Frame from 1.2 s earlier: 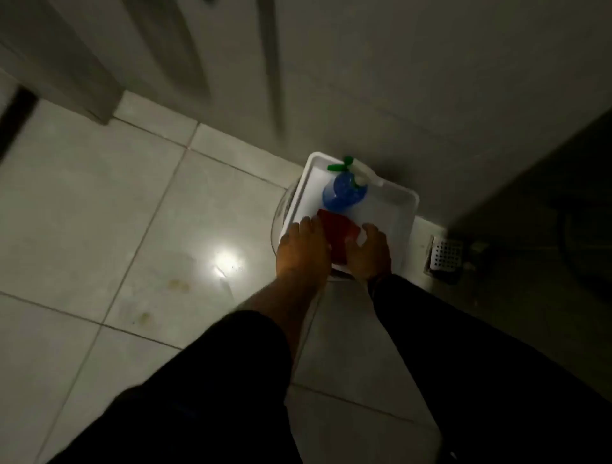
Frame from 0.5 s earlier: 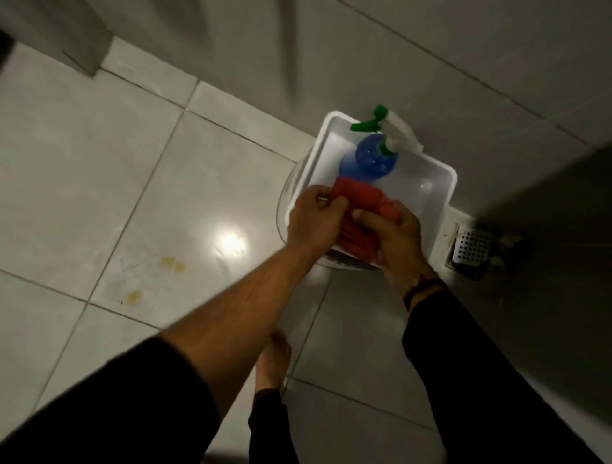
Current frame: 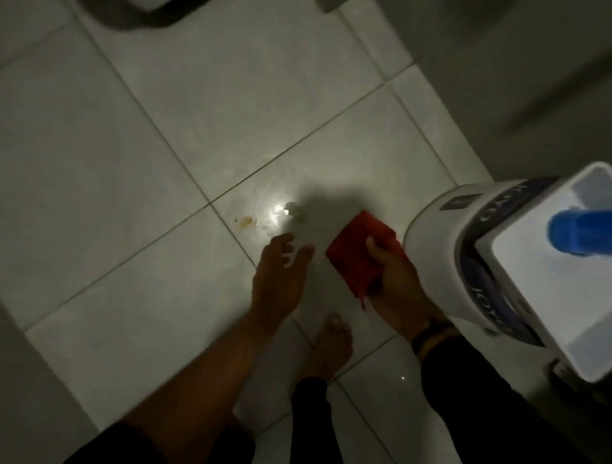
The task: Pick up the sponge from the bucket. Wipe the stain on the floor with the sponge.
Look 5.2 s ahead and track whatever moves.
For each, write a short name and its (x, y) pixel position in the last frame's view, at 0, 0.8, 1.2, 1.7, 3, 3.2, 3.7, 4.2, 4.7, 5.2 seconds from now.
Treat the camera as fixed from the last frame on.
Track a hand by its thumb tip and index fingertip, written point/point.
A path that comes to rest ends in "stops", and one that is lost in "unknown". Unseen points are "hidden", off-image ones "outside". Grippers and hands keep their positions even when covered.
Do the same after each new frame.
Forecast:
red cloth-like sponge: (362, 254) (248, 179) (255, 231) (245, 245) (322, 230) (281, 186) (260, 165) (224, 179) (290, 193) (261, 291)
left hand: (313, 245)/(296, 233) (202, 246)/(185, 226) stops
right hand: (365, 242)/(361, 229) (237, 187)/(246, 159) (246, 236)/(251, 210) (234, 244)/(235, 217) (313, 235)/(331, 213) (274, 192)/(283, 167) (250, 179)/(258, 155) (219, 187)/(222, 160) (274, 196)/(290, 174) (255, 292)/(250, 281)

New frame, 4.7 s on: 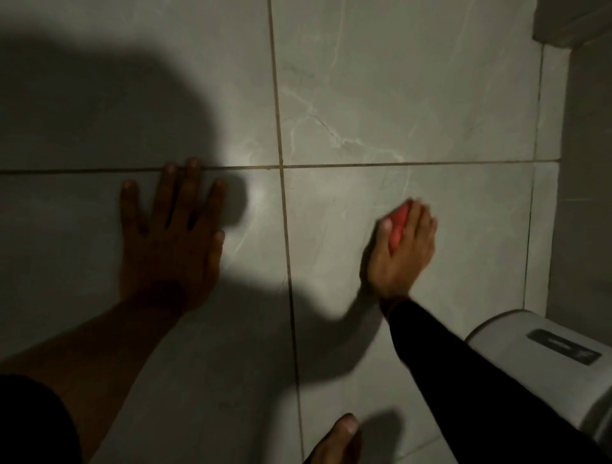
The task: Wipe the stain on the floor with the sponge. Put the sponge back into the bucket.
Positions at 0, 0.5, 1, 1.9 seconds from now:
red cloth-like sponge: (400, 226) (291, 360) outside outside
left hand: (213, 231)/(209, 178) (219, 237)/(214, 183) outside outside
right hand: (375, 216)/(409, 199) (284, 360)/(277, 331) outside outside

